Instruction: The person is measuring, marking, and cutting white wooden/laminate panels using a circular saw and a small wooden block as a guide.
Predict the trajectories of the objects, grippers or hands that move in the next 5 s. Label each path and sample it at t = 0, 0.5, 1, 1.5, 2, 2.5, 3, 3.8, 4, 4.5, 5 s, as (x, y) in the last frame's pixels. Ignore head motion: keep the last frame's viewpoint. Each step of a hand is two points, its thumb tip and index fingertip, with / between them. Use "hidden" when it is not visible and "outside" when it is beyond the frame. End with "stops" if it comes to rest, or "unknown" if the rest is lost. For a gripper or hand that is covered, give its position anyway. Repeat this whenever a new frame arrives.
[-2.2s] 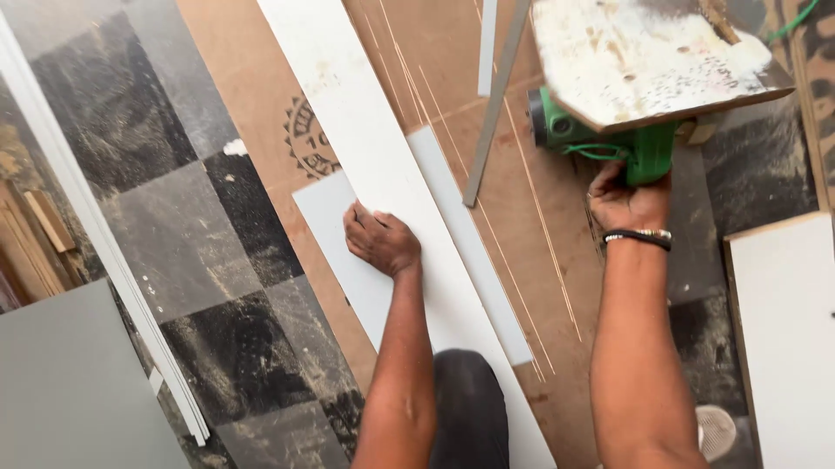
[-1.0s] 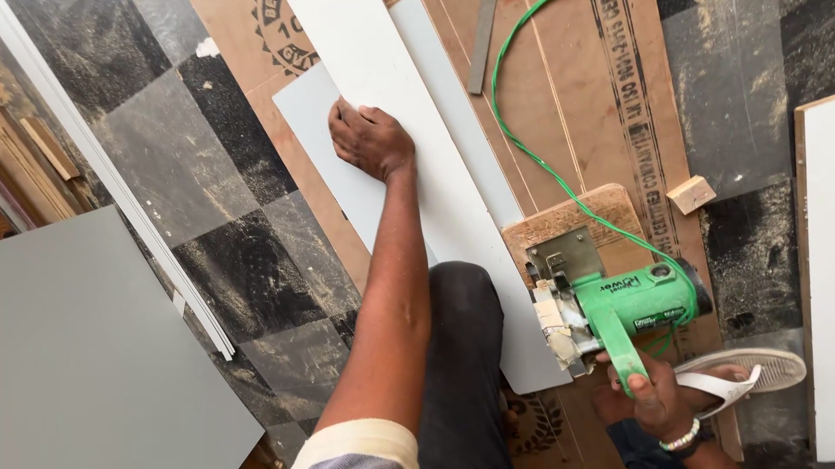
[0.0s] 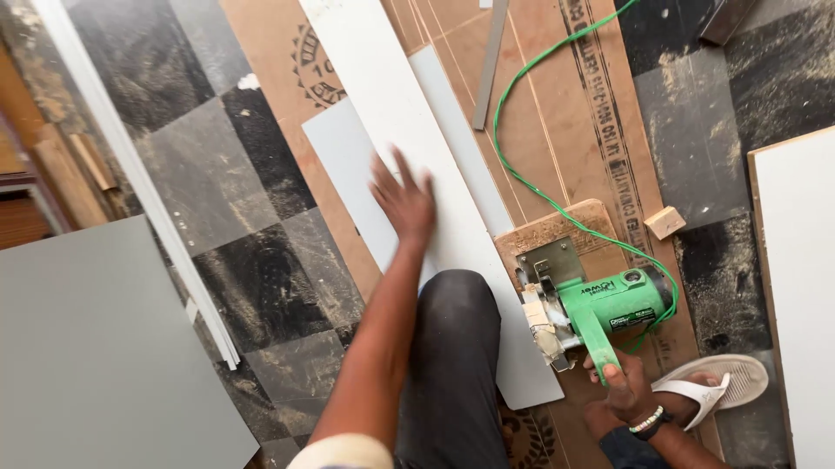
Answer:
green circular saw with wooden base plate: (587, 297) (588, 297) (575, 267) (564, 235) (569, 227) (557, 193) (551, 192) (501, 141) (481, 101) outside outside
green power cord: (511, 169) (511, 169) (511, 169) (511, 169) (511, 169) (676, 17) (668, 115) stops
left hand: (428, 176)/(389, 153) (479, 269)/(423, 194) (484, 268)/(427, 194) (485, 264)/(428, 191) (473, 207)/(428, 168) (673, 61)/(631, 39) (482, 162)/(472, 150) (418, 126)/(366, 131) (419, 125)/(366, 130) stops
right hand: (610, 366)/(589, 365) (610, 346)/(590, 345) (606, 309)/(587, 313) (595, 272)/(576, 281) (596, 268)/(576, 278) (596, 252)/(580, 271) (580, 241)/(562, 255) (556, 195)/(537, 211) (538, 151)/(519, 174) (492, 38)/(476, 79) outside

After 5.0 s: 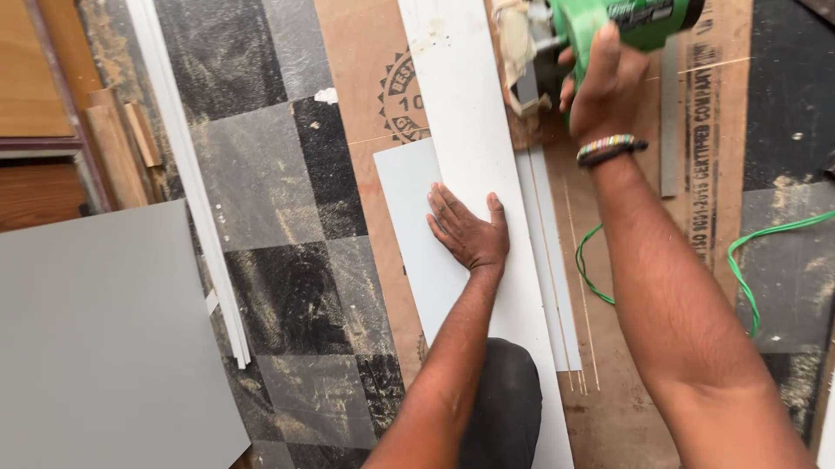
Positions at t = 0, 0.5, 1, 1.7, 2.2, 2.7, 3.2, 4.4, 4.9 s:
green circular saw with wooden base plate: (581, 29) (696, 100) (758, 134) (775, 159) stops
long white plank: (478, 169) (478, 169) (478, 169) (478, 169) (478, 169) (478, 169) (478, 169) (478, 169) (587, 263)
small wooden block: (728, 351) (728, 351) (728, 351) (728, 351) (728, 351) (728, 351) (707, 342) hidden hidden
thin pale grey laminate strip: (555, 261) (555, 261) (555, 261) (548, 253) (603, 164) (639, 201) stops
green power cord: (737, 248) (638, 298) (626, 303) (650, 287) stops
left hand: (494, 196)/(438, 187) (498, 202)/(441, 190) (496, 207)/(440, 195) (489, 205)/(435, 195) (490, 201)/(434, 191) (487, 199)/(433, 190) (482, 200)/(429, 189) (542, 343)/(488, 320) (573, 330)/(517, 306)
right hand: (616, 29)/(570, 63) outside/(756, 150) (766, 222)/(750, 226) (553, 361)/(575, 348) (555, 283)/(564, 272) (586, 310)/(582, 296) (683, 349)/(730, 334) unknown

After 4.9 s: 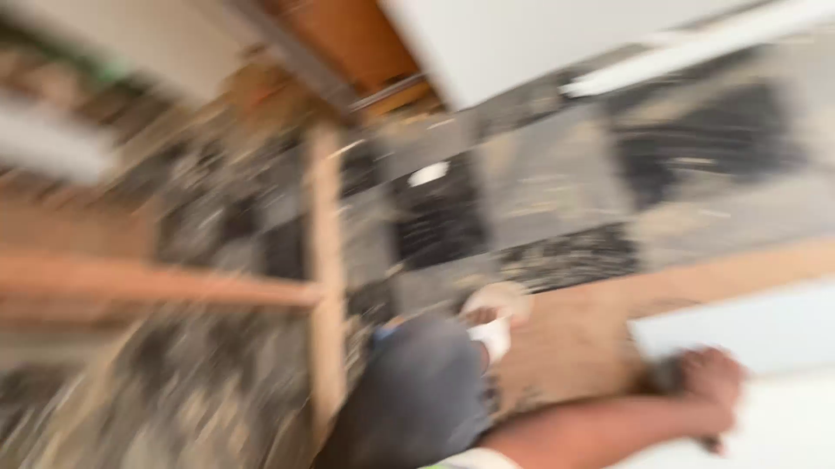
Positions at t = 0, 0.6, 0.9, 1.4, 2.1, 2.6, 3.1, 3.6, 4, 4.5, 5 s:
long white plank: (776, 423) outside outside outside outside outside outside outside outside outside outside
small wooden block: hidden outside (778, 463) (766, 452) (769, 449) (775, 449) (788, 447) outside outside outside outside
left hand: (735, 428)/(739, 365) outside (808, 435)/(829, 352) (807, 421)/outside (808, 419)/outside (824, 420)/outside outside outside outside outside outside/(830, 294)

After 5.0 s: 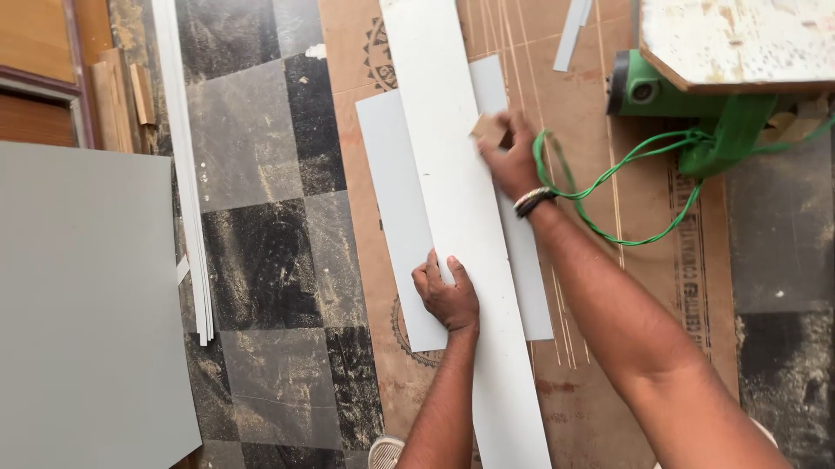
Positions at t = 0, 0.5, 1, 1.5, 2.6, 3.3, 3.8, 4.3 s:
long white plank: (457, 189) (447, 185) (446, 179) stops
small wooden block: (489, 130) (476, 74) (484, 74) stops
left hand: (451, 263)/(432, 256) (445, 256)/(426, 249) (427, 133)/(398, 114) (422, 132)/(402, 111) stops
right hand: (478, 147)/(494, 127) (502, 101)/(515, 73) (496, 91)/(509, 80) (495, 89)/(506, 81) (505, 91)/(503, 76) (508, 94)/(506, 79) stops

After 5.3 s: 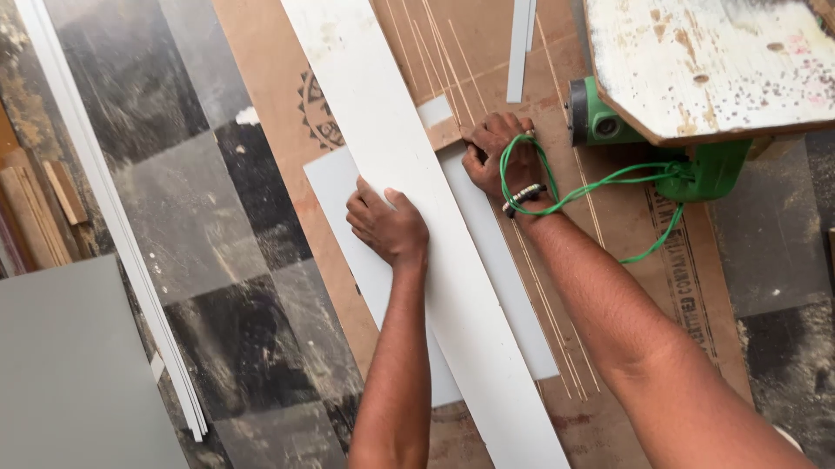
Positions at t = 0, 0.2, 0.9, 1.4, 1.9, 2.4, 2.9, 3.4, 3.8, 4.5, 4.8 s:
green circular saw with wooden base plate: (698, 89) (698, 89) (698, 89) (698, 89) (698, 89) (698, 89) (698, 89) (698, 89) (698, 89) (698, 89) (689, 110)
long white plank: (431, 234) (431, 232) (426, 238) (428, 252) (415, 255) (421, 258) (425, 269) (416, 266) (406, 254) (417, 234) (417, 234)
small wooden block: (445, 134) (441, 136) (542, 380) (549, 385) (551, 384) (553, 387) (542, 405) (542, 410) (548, 403) (680, 343) (746, 313)
left hand: (392, 194)/(359, 182) (390, 194)/(356, 183) (393, 202)/(361, 190) (391, 196)/(357, 187) (475, 397)/(445, 369) (477, 399)/(449, 375) (462, 390)/(439, 391) (458, 401)/(431, 384) (447, 327)/(414, 341) (410, 240)/(380, 243) (409, 235)/(378, 240)
right hand: (472, 152)/(468, 139) (467, 156)/(467, 134) (558, 392)/(556, 359) (514, 423)/(575, 381) (553, 401)/(571, 375) (562, 397)/(569, 379) (553, 412)/(564, 403) (553, 414)/(562, 407) (556, 409)/(566, 399) (760, 278)/(735, 279) (705, 187)/(678, 181)

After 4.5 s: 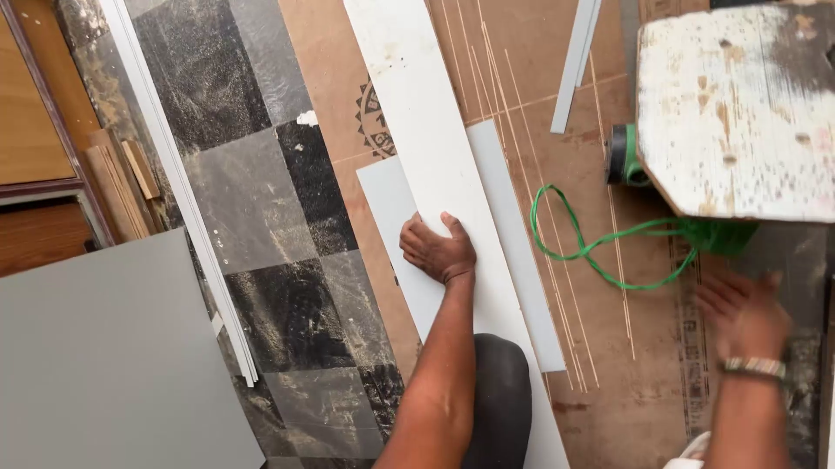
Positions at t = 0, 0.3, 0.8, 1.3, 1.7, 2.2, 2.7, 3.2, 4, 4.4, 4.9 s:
green circular saw with wooden base plate: (728, 130) (735, 119) (693, 130) (639, 358) (632, 405) (636, 429) (636, 429) (636, 423) (630, 448) (632, 435) (621, 418)
small wooden block: (683, 328) (749, 307) stops
green power cord: (583, 250) (583, 250) (657, 263) (744, 275) (712, 315) (687, 342) (773, 437) outside stops
left hand: (445, 216)/(417, 216) (444, 211)/(416, 213) (440, 219)/(413, 220) (434, 220)/(406, 224) (480, 257)/(436, 243) (584, 418)/(578, 374) (489, 299)/(435, 257) (504, 328)/(445, 255) (505, 328)/(445, 250) stops
right hand: (765, 276)/(742, 274) (729, 188)/(705, 181) (800, 152)/(779, 140) (656, 455)/(645, 410) outside/(610, 460) (832, 467)/(825, 455) (785, 462)/(772, 440) (665, 468)/(635, 431) outside outside (643, 466)/(616, 450)

